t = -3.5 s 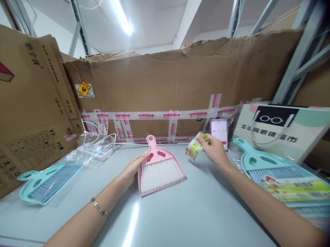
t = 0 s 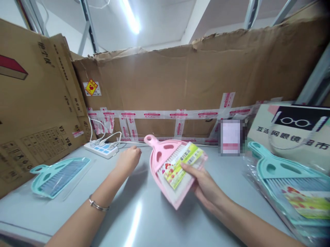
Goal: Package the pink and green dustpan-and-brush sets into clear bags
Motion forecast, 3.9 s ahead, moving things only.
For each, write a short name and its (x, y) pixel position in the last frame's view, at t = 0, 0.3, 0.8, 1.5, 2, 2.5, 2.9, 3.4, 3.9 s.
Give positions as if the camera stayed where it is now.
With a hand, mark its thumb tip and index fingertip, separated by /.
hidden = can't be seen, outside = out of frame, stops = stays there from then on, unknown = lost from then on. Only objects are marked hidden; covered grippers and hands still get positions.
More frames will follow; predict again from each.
pink dustpan and brush set: (174, 168) (167, 182) (175, 173) (180, 159) (167, 157) (170, 154) (174, 149) (169, 143) (171, 150)
yellow-green label card: (181, 165) (171, 178) (178, 173) (184, 164) (170, 158) (172, 156) (176, 149) (171, 147) (172, 158)
clear plastic bag: (148, 156) (143, 147) (165, 150) (179, 153) (168, 157) (172, 158) (175, 150) (171, 143) (173, 155)
left hand: (140, 152)/(139, 156) (135, 150)/(136, 155) (162, 165)/(164, 167) (174, 167)/(171, 157) (161, 158)/(163, 159) (164, 162)/(163, 159) (156, 157)/(158, 145) (158, 155)/(157, 147) (158, 168)/(161, 156)
right hand: (181, 163)/(180, 158) (172, 175)/(169, 172) (176, 170)/(176, 167) (184, 163)/(186, 156) (188, 152)/(195, 161) (183, 164)/(184, 161) (187, 160)/(189, 156) (187, 169)/(184, 146) (185, 163)/(186, 154)

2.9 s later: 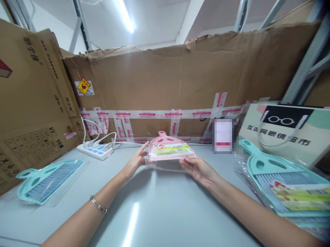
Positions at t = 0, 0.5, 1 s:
pink dustpan and brush set: (169, 148) (164, 143) (166, 150)
yellow-green label card: (171, 149) (165, 147) (167, 158)
clear plastic bag: (169, 150) (164, 143) (166, 150)
left hand: (151, 157)/(153, 145) (153, 155)/(151, 147) (153, 168)/(156, 156)
right hand: (182, 159)/(184, 155) (181, 168)/(179, 146) (179, 162)/(181, 153)

